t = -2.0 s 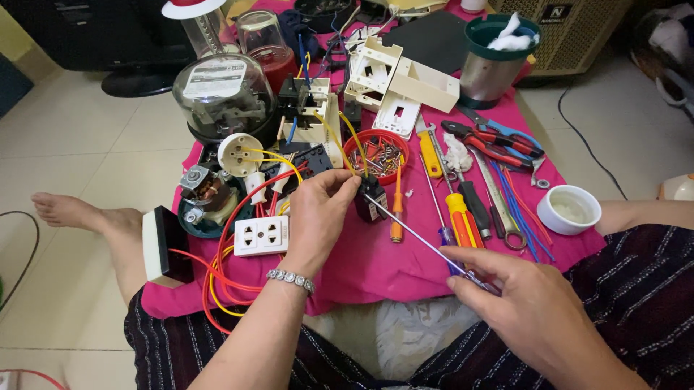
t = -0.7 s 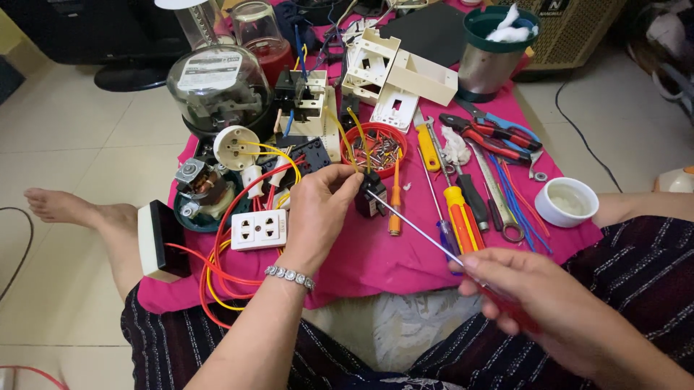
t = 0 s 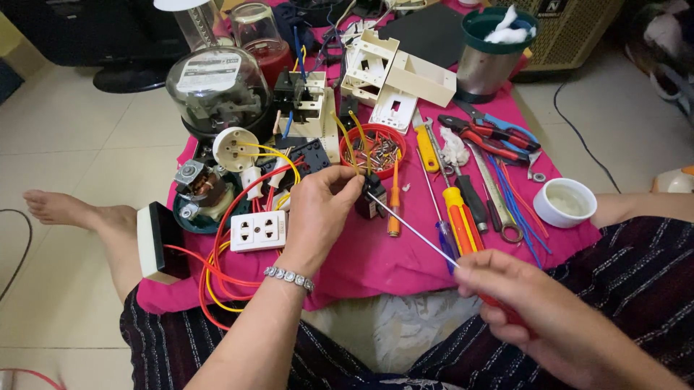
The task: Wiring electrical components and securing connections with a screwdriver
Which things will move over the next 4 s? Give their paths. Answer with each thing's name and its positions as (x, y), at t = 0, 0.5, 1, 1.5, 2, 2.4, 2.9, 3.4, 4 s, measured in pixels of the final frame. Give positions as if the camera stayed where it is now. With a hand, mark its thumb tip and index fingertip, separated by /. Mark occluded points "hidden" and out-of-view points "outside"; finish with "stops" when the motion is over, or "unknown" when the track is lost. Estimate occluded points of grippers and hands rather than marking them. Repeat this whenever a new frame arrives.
long screwdriver with red handle: (458, 265) (455, 267) (451, 275) (451, 277) (449, 280) (449, 285) (447, 286) (446, 285) (442, 282)
right hand: (464, 270)/(454, 273) (455, 280)/(451, 274) (459, 281)/(449, 280) (468, 268)/(447, 302) (454, 291)/(443, 282) (444, 297)/(446, 292) (462, 276)/(436, 286) (463, 279)/(438, 284) (453, 291)/(439, 285)

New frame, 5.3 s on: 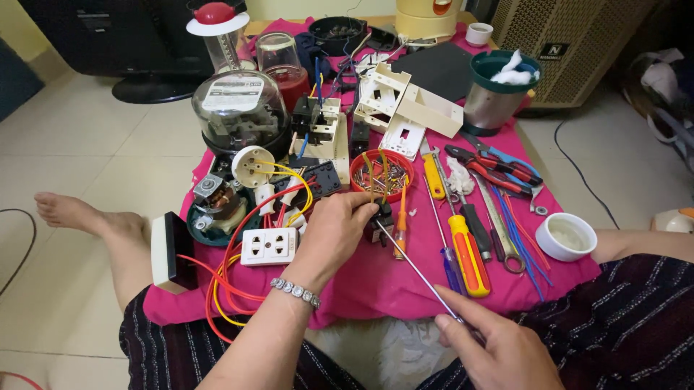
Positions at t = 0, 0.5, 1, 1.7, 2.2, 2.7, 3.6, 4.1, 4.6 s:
right hand: (445, 326)/(445, 300) (451, 318)/(437, 322) (466, 313)/(431, 315) (449, 330)/(436, 307) (448, 328)/(443, 307) (444, 329)/(432, 304) (457, 312)/(413, 301) (444, 325)/(430, 305) (464, 307)/(423, 297)

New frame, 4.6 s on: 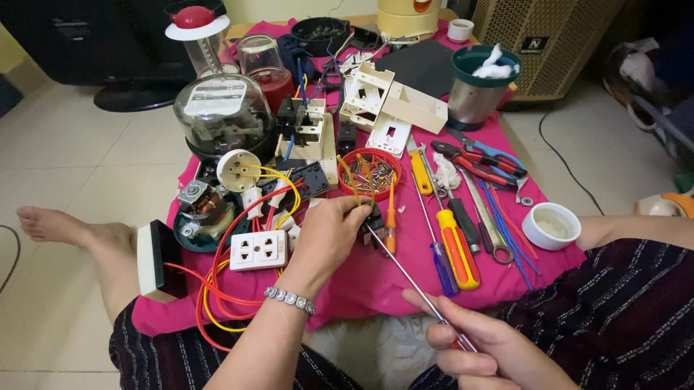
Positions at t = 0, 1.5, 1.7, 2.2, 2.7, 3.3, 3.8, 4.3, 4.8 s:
long screwdriver with red handle: (437, 312) (445, 313) (446, 309) (445, 309) (448, 297) (444, 292) (437, 286) (444, 290) (447, 293)
left hand: (363, 210)/(364, 203) (368, 206)/(366, 199) (367, 203)/(363, 197) (368, 204)/(364, 199) (366, 200)/(364, 199) (362, 197)/(358, 203) (358, 196)/(358, 204) (367, 199)/(365, 198) (368, 200)/(363, 199)
right hand: (451, 303)/(411, 295) (444, 326)/(423, 319) (445, 316)/(426, 317) (441, 318)/(433, 311) (450, 305)/(442, 294) (456, 301)/(436, 302) (447, 296)/(432, 292) (449, 297)/(425, 294) (467, 286)/(423, 284)

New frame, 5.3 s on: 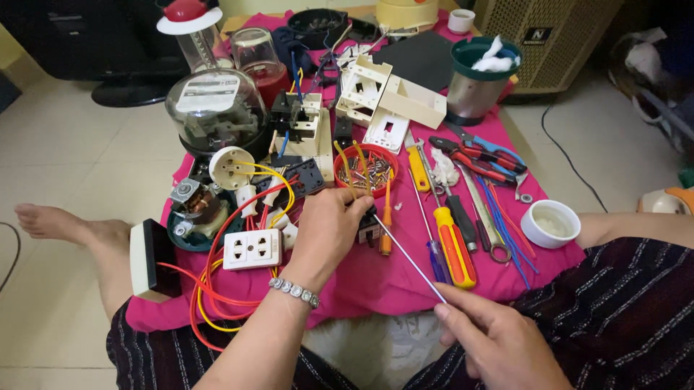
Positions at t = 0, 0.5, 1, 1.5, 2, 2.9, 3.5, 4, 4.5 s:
black circuit breaker with yellow wires: (369, 223) (368, 225) (367, 226) (366, 226) (366, 225) (365, 228) (360, 220) (361, 226) (358, 236)
long screwdriver with red handle: (442, 299) (442, 302) (432, 301) (432, 301) (429, 291) (426, 298) (431, 285) (451, 224) (454, 211)
left hand: (365, 201)/(363, 197) (367, 201)/(363, 195) (367, 204)/(363, 197) (364, 203)/(361, 199) (366, 203)/(362, 197) (366, 206)/(361, 198) (354, 199)/(352, 193) (345, 198)/(359, 198) (349, 204)/(360, 201)
right hand: (446, 315)/(438, 297) (461, 295)/(422, 287) (441, 299)/(405, 302) (441, 299)/(404, 309) (439, 290)/(413, 312) (434, 291)/(410, 308) (440, 279)/(421, 314) (443, 234)/(427, 223) (460, 241)/(462, 213)

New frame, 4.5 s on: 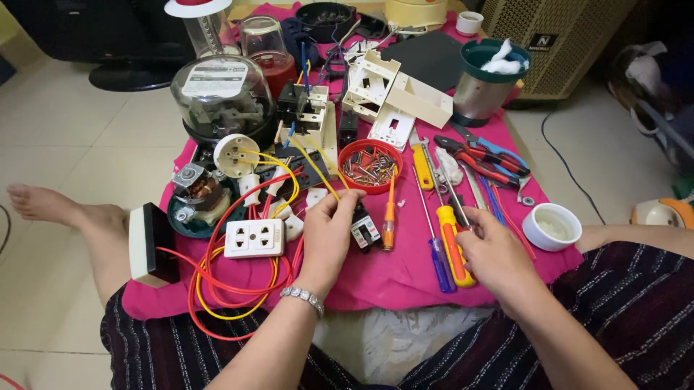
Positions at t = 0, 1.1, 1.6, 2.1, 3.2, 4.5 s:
long screwdriver with red handle: (459, 209) (456, 210) (439, 209) (408, 206) stops
left hand: (356, 196)/(366, 194) (385, 221)/(359, 184) (373, 208)/(337, 180) (376, 214)/(343, 182) (375, 215)/(348, 187) (376, 216)/(350, 187)
right hand: (464, 239)/(467, 212) (456, 240)/(460, 208) (440, 221)/(440, 199) (410, 224)/(409, 214) (409, 224)/(404, 218) (410, 224)/(404, 218)

